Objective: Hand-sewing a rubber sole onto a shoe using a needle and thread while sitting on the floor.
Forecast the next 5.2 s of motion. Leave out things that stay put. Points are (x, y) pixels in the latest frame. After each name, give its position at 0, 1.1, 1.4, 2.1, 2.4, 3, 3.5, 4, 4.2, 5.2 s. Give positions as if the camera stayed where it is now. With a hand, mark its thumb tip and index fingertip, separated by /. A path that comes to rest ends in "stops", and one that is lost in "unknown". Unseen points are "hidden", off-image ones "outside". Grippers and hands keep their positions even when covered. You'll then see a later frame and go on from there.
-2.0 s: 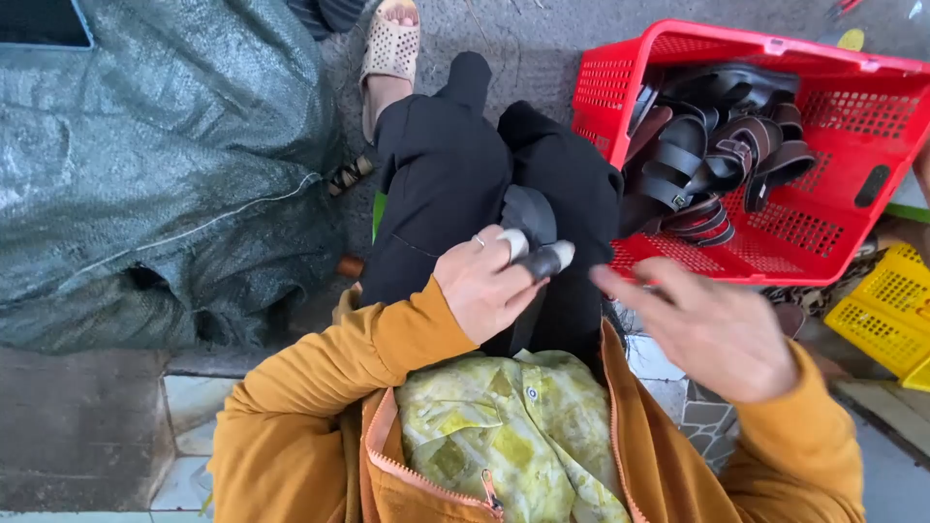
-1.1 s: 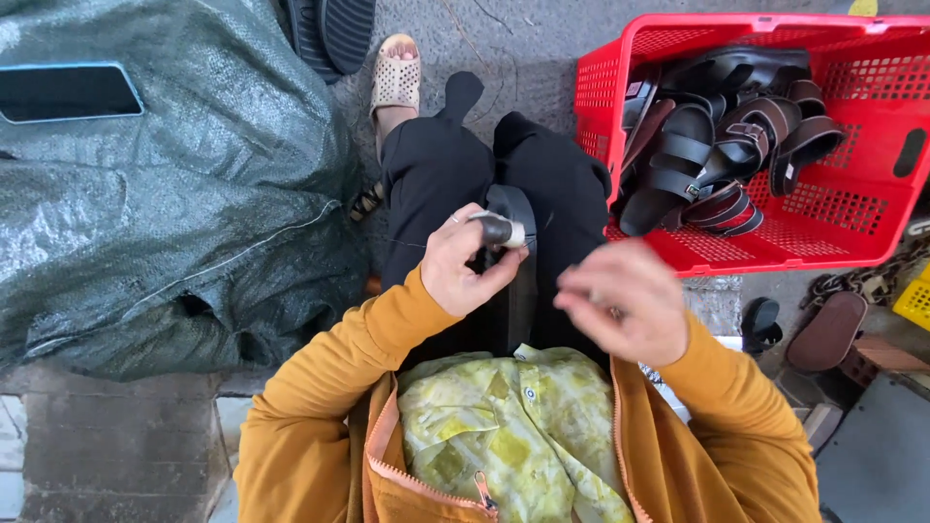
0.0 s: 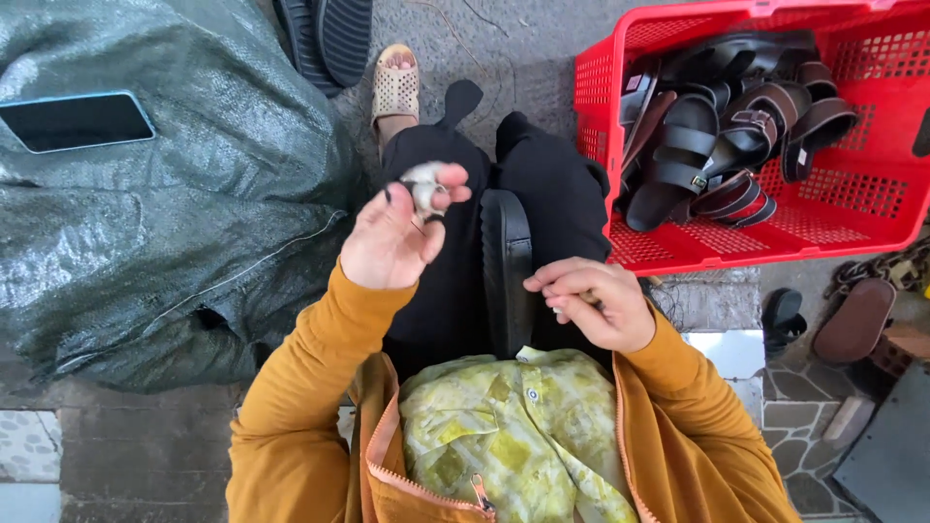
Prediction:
wooden-handled sewing awl: (570, 302) (702, 259) (683, 268) (640, 287) (583, 261) (621, 255) (516, 256) (694, 275) (680, 279) (626, 292)
red thread snips: hidden hidden (583, 262) (600, 290) (538, 239) (569, 233) (608, 226) (648, 219) (627, 258) hidden
black sewing thread: hidden (530, 256) (483, 244) (570, 223) (525, 197) hidden hidden hidden hidden hidden
left hand: (391, 177)/(432, 189) (351, 212)/(317, 215) (490, 281)/(490, 230) (561, 232)/(542, 223) (518, 230)/(508, 217) (449, 225)/(459, 183) (495, 247)/(471, 246) (450, 225)/(445, 188) (462, 212)/(448, 162) (536, 244)/(513, 179)
right hand: (556, 294)/(551, 297) (687, 253)/(696, 222) (580, 276)/(597, 275) (616, 286)/(607, 267) (531, 252)/(543, 216) (563, 246)/(572, 217) (535, 221)/(525, 215) (660, 245)/(670, 207) (631, 280)/(641, 257) (598, 275)/(606, 237)

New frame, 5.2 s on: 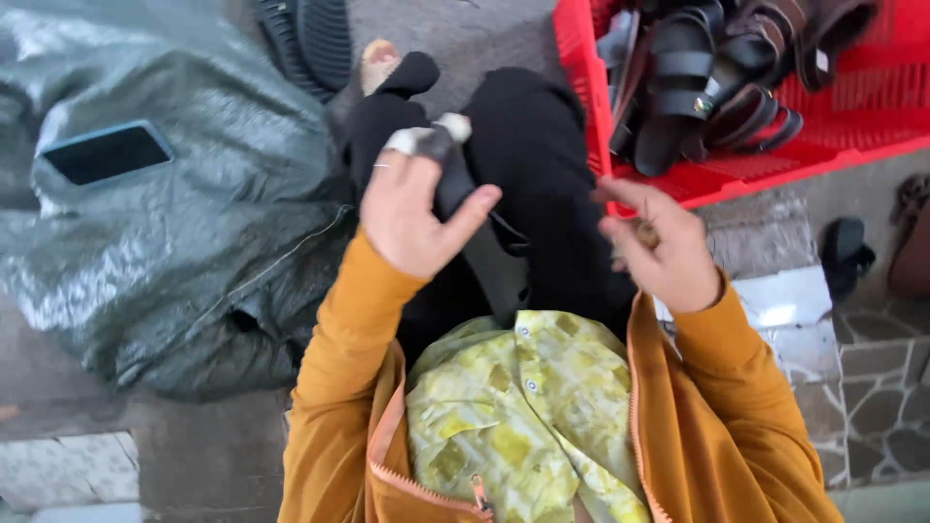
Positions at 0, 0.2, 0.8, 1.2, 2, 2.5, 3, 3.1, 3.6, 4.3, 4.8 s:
black rubber-soled sandal: (480, 225) (504, 265) (498, 227) (502, 182) (495, 183) (495, 189) (491, 184) (490, 183) (467, 201) stops
wooden-handled sewing awl: (642, 235) (552, 235) (566, 240) (571, 229) (561, 233) (533, 284) (526, 284) (523, 282) (524, 301) (540, 280) (524, 284)
left hand: (506, 191)/(464, 125) (528, 273)/(506, 211) (517, 305)/(473, 232) (537, 304)/(481, 244) (550, 292)/(486, 224) (539, 307)/(489, 230) (535, 313)/(492, 234) (535, 316)/(493, 235) (490, 350)/(456, 248) (465, 371)/(478, 352) (478, 302)/(471, 286)
right hand: (607, 222)/(608, 178) (528, 218)/(507, 168) (538, 235)/(531, 220) (539, 225)/(537, 203) (536, 259)/(543, 181) (549, 292)/(513, 275) (550, 291)/(513, 275) (532, 289)/(514, 271) (536, 298)/(518, 265) (514, 264)/(510, 270) (546, 285)/(540, 276)

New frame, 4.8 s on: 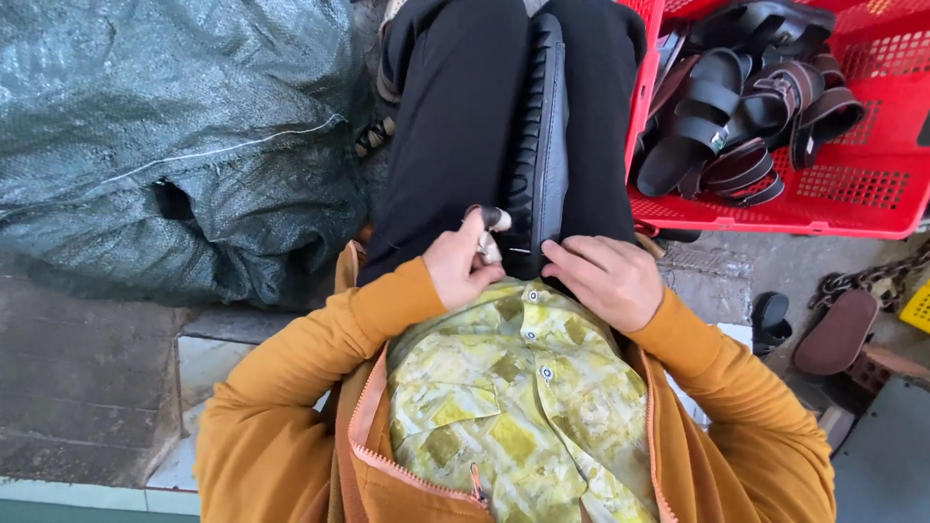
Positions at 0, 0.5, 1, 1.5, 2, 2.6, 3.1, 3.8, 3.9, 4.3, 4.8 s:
wooden-handled sewing awl: (549, 257) (693, 186) (846, 110) (573, 254) (541, 249) (528, 258) (544, 259) (533, 257) (540, 258) (529, 248) (574, 261)
black sewing thread: hidden hidden (532, 232) (586, 228) (410, 198) (410, 198) (410, 198) hidden hidden hidden (430, 216)
left hand: (509, 261)/(499, 243) (355, 160)/(353, 175) (49, 180)/(83, 112) (277, 158)/(225, 115) (527, 275)/(508, 205) (528, 290)/(520, 219) (530, 288)/(515, 218) (523, 279)/(506, 225) (520, 284)/(499, 254) (504, 258)/(501, 225) (545, 273)/(528, 260)
right hand: (574, 265)/(568, 254) outside (832, 155)/(844, 121) (600, 260)/(566, 239) (570, 253)/(531, 236) (539, 274)/(526, 255) (542, 276)/(539, 249) (535, 270)/(527, 241) (540, 273)/(534, 244) (544, 261)/(529, 239) (553, 270)/(550, 242)

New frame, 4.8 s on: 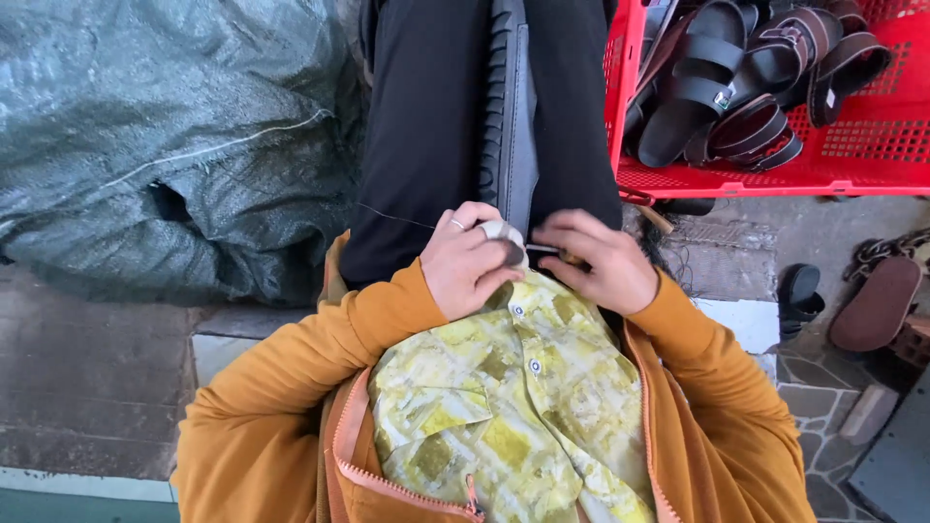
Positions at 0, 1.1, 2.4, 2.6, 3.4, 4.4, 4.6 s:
wooden-handled sewing awl: (564, 254) hidden (517, 247) (518, 248) hidden (543, 263) (538, 257)
black sewing thread: (395, 218) hidden hidden hidden hidden (378, 227) (392, 220)
left hand: (527, 271)/(510, 257) (515, 266)/(493, 183) (506, 271)/(492, 187) (505, 277)/(487, 187) (506, 270)/(494, 229) (488, 277)/(488, 240) (524, 282)/(500, 283)
right hand: (542, 264)/(536, 235) (725, 244)/(722, 199) (545, 257)/(510, 234) (544, 261)/(514, 237) (552, 263)/(523, 239) (565, 271)/(557, 252) (546, 264)/(537, 256)

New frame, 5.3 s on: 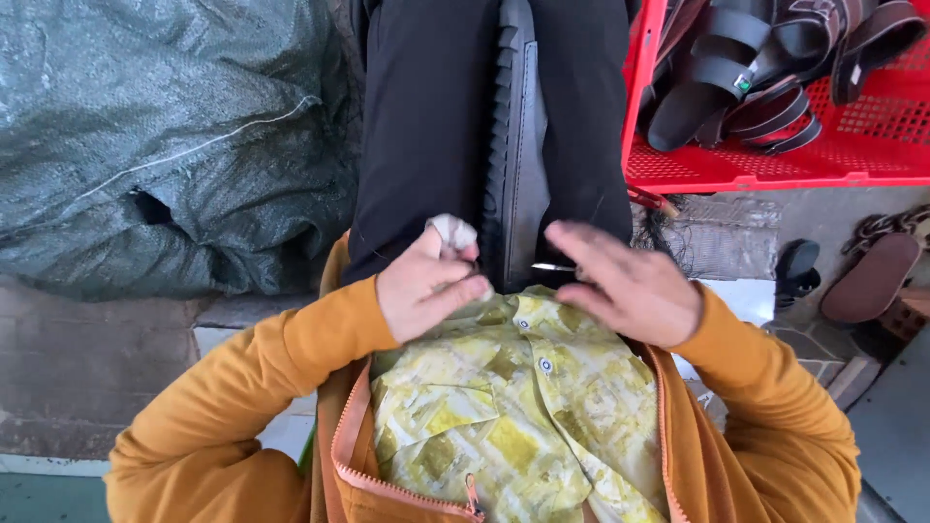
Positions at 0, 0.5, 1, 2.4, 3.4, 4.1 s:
wooden-handled sewing awl: (567, 270) (540, 277) (529, 258) (530, 259) (552, 257) (572, 294)
black sewing thread: (363, 235) (462, 225) (570, 209) hidden (387, 242) (390, 236)
left hand: (477, 285)/(468, 294) (414, 91)/(406, 89) (510, 285)/(482, 228) (510, 291)/(478, 258) (525, 287)/(522, 275) (542, 286)/(514, 266)
right hand: (574, 281)/(567, 228) (555, 285)/(538, 249) (560, 266)/(522, 245) (535, 266)/(529, 248) (571, 264)/(559, 251) (584, 285)/(583, 284)

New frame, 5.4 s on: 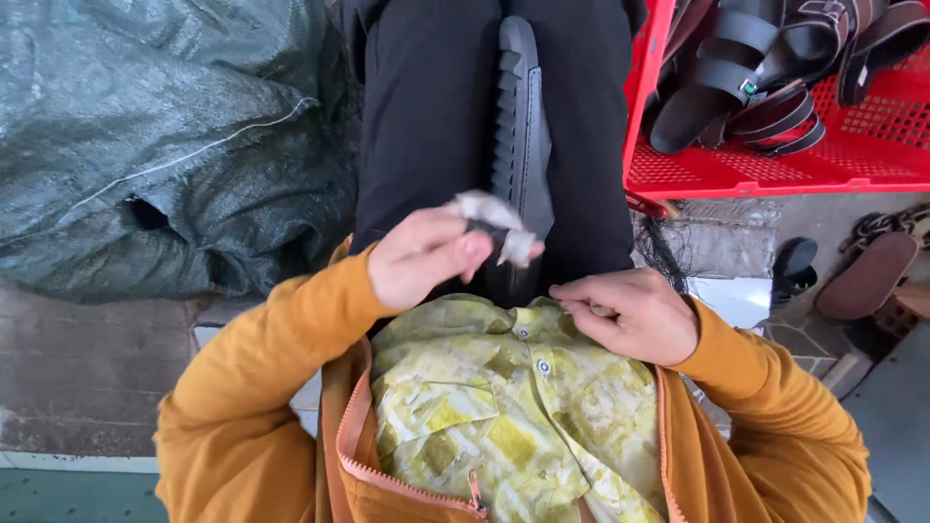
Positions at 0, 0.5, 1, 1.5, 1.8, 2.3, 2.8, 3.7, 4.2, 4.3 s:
wooden-handled sewing awl: (589, 307) (535, 266) (523, 260) (540, 267) (552, 272) (514, 253) (537, 259) (579, 271) (677, 212) (696, 201)
black sewing thread: hidden (382, 190) (382, 190) (373, 215) (369, 229) (362, 252) (373, 250) (399, 246) (378, 232) hidden
left hand: (481, 215)/(506, 244) (497, 267)/(495, 190) (518, 294)/(497, 219) (501, 286)/(496, 232) (492, 268)/(482, 224) (497, 269)/(480, 220) (507, 281)/(497, 227) (520, 295)/(517, 287) (509, 299)/(484, 260) (491, 279)/(466, 257)
right hand: (568, 304)/(556, 292) (567, 275)/(532, 251) (532, 273)/(523, 251) (586, 268)/(552, 239) (596, 271)/(553, 251) (539, 265)/(520, 243) (577, 276)/(560, 265) (613, 276)/(604, 260) unknown

